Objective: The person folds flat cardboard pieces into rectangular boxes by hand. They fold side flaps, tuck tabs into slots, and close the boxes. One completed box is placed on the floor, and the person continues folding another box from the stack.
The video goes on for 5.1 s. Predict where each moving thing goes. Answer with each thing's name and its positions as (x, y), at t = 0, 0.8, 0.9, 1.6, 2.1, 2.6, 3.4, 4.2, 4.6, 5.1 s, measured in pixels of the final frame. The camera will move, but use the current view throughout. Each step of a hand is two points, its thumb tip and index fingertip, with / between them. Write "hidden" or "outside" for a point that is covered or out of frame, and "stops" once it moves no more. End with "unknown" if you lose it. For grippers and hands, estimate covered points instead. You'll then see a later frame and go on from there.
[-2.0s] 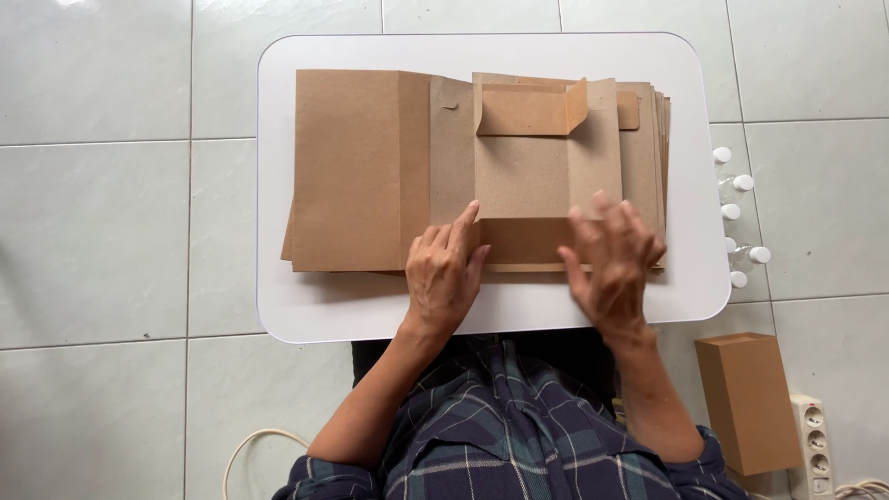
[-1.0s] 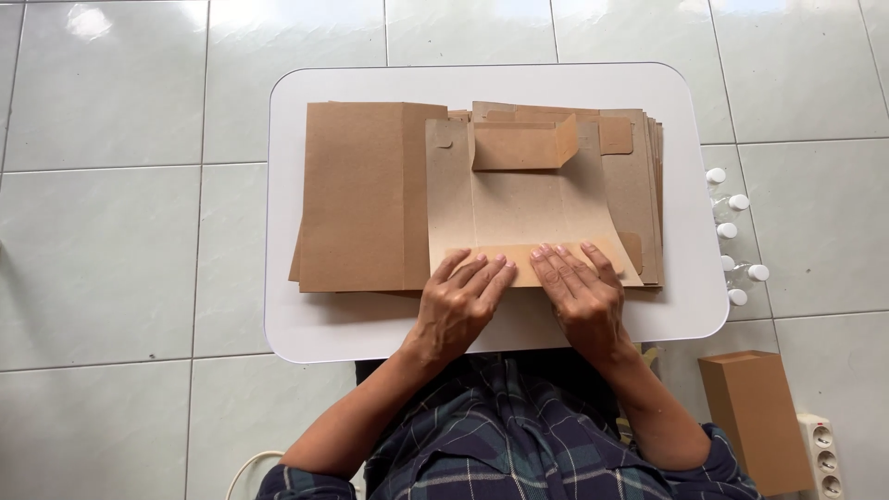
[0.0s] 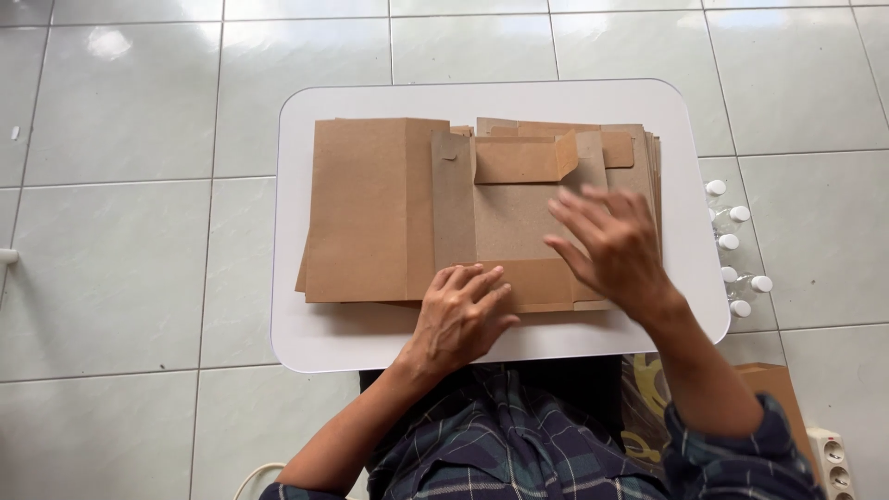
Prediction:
brown cardboard box blank with tabs and slots: (521, 222) (523, 201) (523, 197) (529, 220) (526, 233) (528, 231) (534, 219) (535, 220) (530, 225) (532, 229)
left hand: (517, 318)/(509, 288) (461, 179)/(429, 108) (462, 138)/(434, 74) (473, 155)/(492, 124) (500, 143)/(496, 148) (475, 126)/(475, 123) (461, 186)/(467, 150) (455, 185)/(445, 135) (458, 186)/(468, 137) (467, 179)/(474, 144)
right hand: (546, 240)/(549, 206) (530, 114)/(511, 116) (536, 110)/(511, 106) (513, 157)/(517, 124) (514, 151)/(524, 154) (490, 211)/(483, 155) (496, 137)/(477, 117) (501, 121)/(477, 122) (518, 116)/(491, 114) (488, 127)/(474, 132)

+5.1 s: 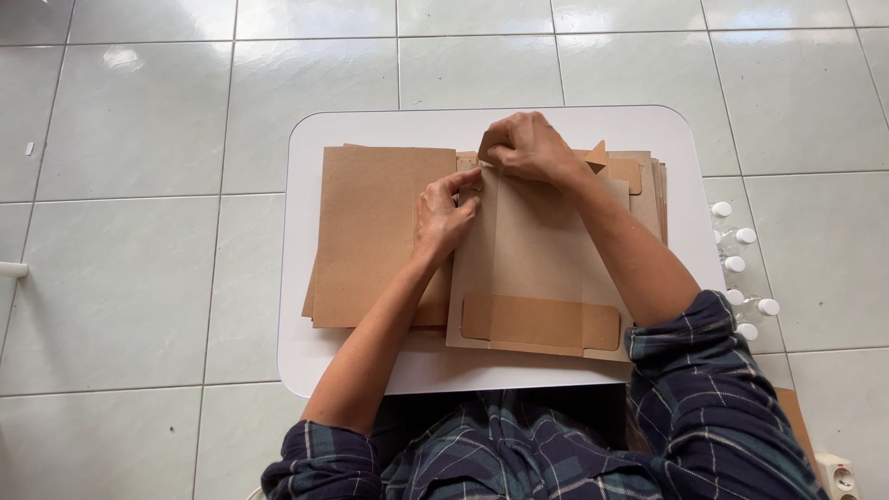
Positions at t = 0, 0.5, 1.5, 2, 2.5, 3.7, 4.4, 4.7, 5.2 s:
brown cardboard box blank with tabs and slots: (539, 254) (540, 251) (542, 243) (536, 251) (536, 254) (531, 254) (522, 241) (525, 246) (514, 241)
left hand: (474, 203)/(481, 169) (473, 198)/(479, 166) (540, 163)/(517, 164) (492, 175)/(517, 158) (496, 177)/(512, 155) (595, 343)/(564, 300) (576, 321)/(565, 323) (568, 326)/(559, 328) (546, 328)/(551, 324)
right hand: (495, 153)/(481, 157) (507, 175)/(494, 182) (605, 155)/(599, 154) (585, 170)/(584, 175) (573, 162)/(581, 162) (602, 195)/(608, 197) (667, 275)/(667, 259) (594, 328)/(588, 316) (577, 339)/(589, 327)

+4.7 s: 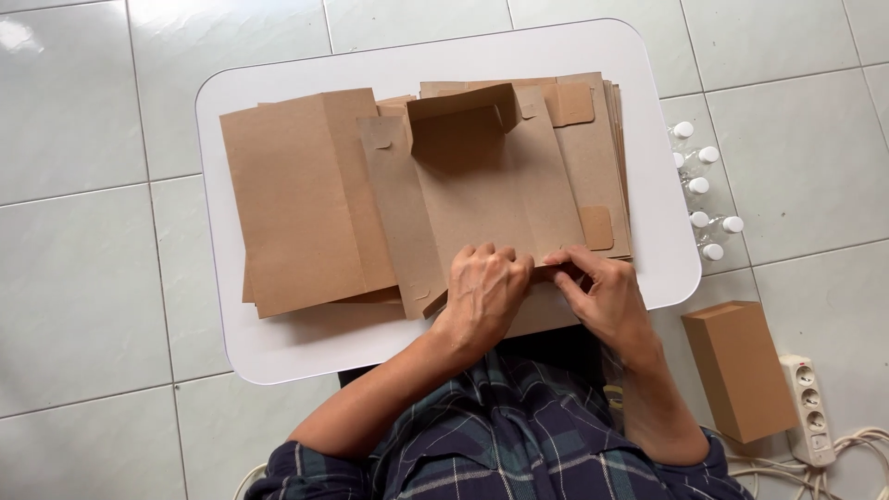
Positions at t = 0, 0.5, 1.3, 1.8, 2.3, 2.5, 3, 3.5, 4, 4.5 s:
left hand: (527, 275)/(518, 279) (504, 281)/(509, 276) (509, 284)/(518, 269) (508, 281)/(512, 271) (494, 290)/(494, 273) (439, 312)/(437, 287) (436, 264)/(435, 251) (439, 245)/(432, 224) (512, 103)/(466, 115) (492, 72)/(457, 121)
right hand: (552, 275)/(543, 263) (536, 287)/(546, 274) (565, 263)/(575, 221) (539, 273)/(549, 231) (542, 263)/(550, 235) (544, 268)/(572, 227) (459, 300)/(458, 287) (468, 302)/(459, 276) (531, 90)/(533, 88) (491, 112)/(492, 94)

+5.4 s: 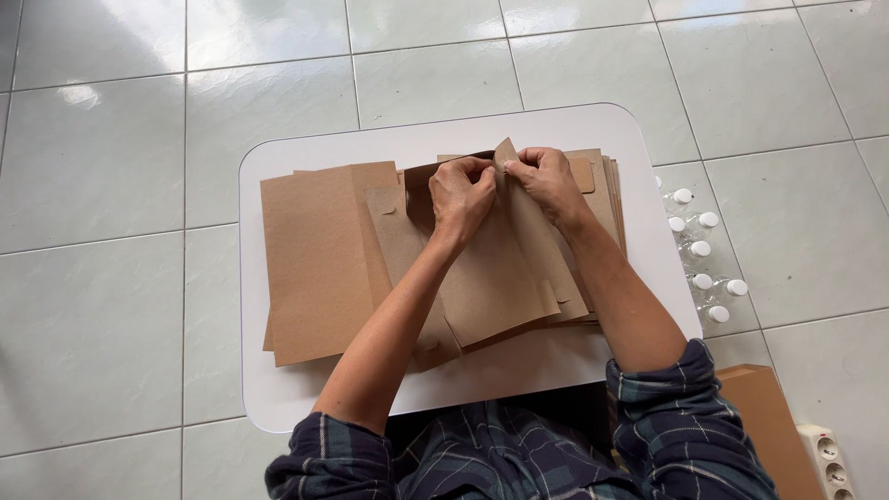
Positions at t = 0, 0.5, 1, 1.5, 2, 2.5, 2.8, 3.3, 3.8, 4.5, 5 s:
left hand: (490, 171)/(494, 165) (500, 171)/(504, 164) (501, 166)/(510, 166) (507, 172)/(507, 164) (510, 179)/(515, 167) (503, 197)/(493, 174) (502, 201)/(498, 167) (501, 201)/(493, 171) (554, 331)/(530, 290) (557, 329)/(553, 305) (560, 328)/(556, 307)
right hand: (502, 166)/(503, 175) (506, 164)/(507, 168) (508, 167)/(512, 169) (510, 173)/(514, 178) (516, 164)/(517, 173) (521, 162)/(521, 171) (519, 160)/(524, 165) (524, 211)/(542, 210) (558, 305)/(559, 322) stops

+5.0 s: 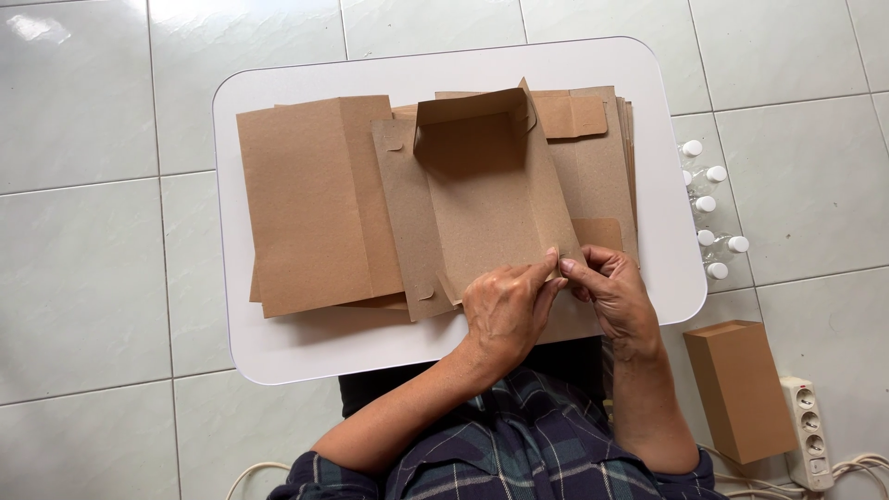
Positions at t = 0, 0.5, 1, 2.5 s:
left hand: (565, 278)/(561, 256) (556, 282)/(556, 273) (557, 284)/(560, 274) (548, 280)/(553, 287)

